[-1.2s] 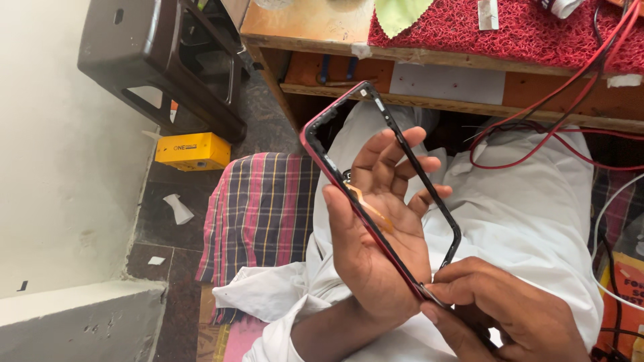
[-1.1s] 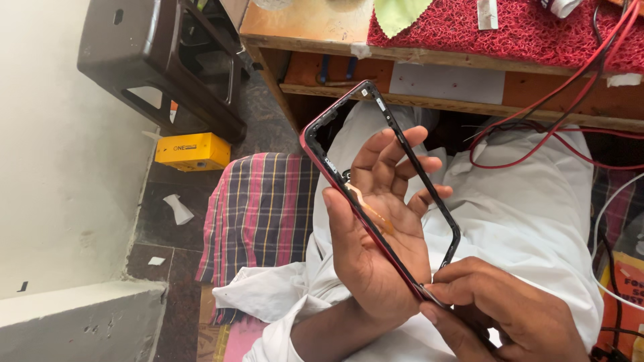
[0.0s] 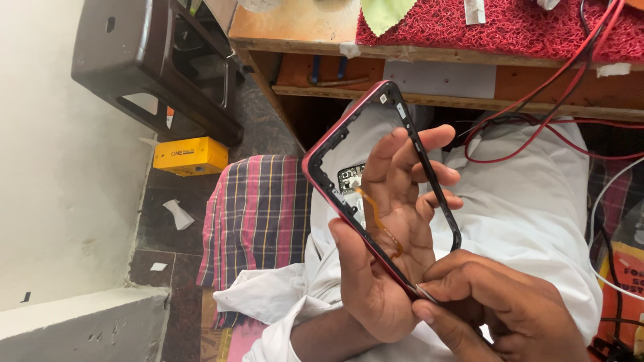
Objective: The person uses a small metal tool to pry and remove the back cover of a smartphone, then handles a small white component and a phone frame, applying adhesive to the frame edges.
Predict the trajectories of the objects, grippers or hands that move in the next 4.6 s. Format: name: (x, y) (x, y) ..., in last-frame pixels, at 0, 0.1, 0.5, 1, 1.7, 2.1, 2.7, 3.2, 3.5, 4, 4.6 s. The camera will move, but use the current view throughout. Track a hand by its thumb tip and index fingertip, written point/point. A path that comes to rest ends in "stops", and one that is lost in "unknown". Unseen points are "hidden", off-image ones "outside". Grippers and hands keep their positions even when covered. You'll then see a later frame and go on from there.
red and black phone frame: (382, 191) (390, 190) (383, 187) (387, 188) (352, 168) (371, 185) (386, 207) (387, 211) stops
metal tweezers: (458, 317) (459, 317) (470, 301) (486, 283) (514, 206) (459, 247) (430, 261) (426, 263) (425, 271) (431, 285) (445, 284)
left hand: (328, 222)/(400, 140) (331, 222)/(407, 139) (317, 205)/(386, 134) (315, 178)/(383, 128) (284, 167)/(335, 108) (284, 171)/(355, 118) (306, 168)/(359, 105) (303, 164)/(366, 113) (297, 172)/(359, 119) (291, 192)/(357, 129) (290, 191)/(357, 133)
right hand: (425, 307)/(428, 305) (427, 308)/(430, 305) (448, 314)/(439, 281) (470, 290)/(467, 262) (490, 220)/(488, 198) (433, 255)/(419, 222) (417, 269)/(409, 234) (417, 275)/(405, 237) (412, 278)/(402, 248) (410, 285)/(404, 260) (429, 285)/(413, 254)

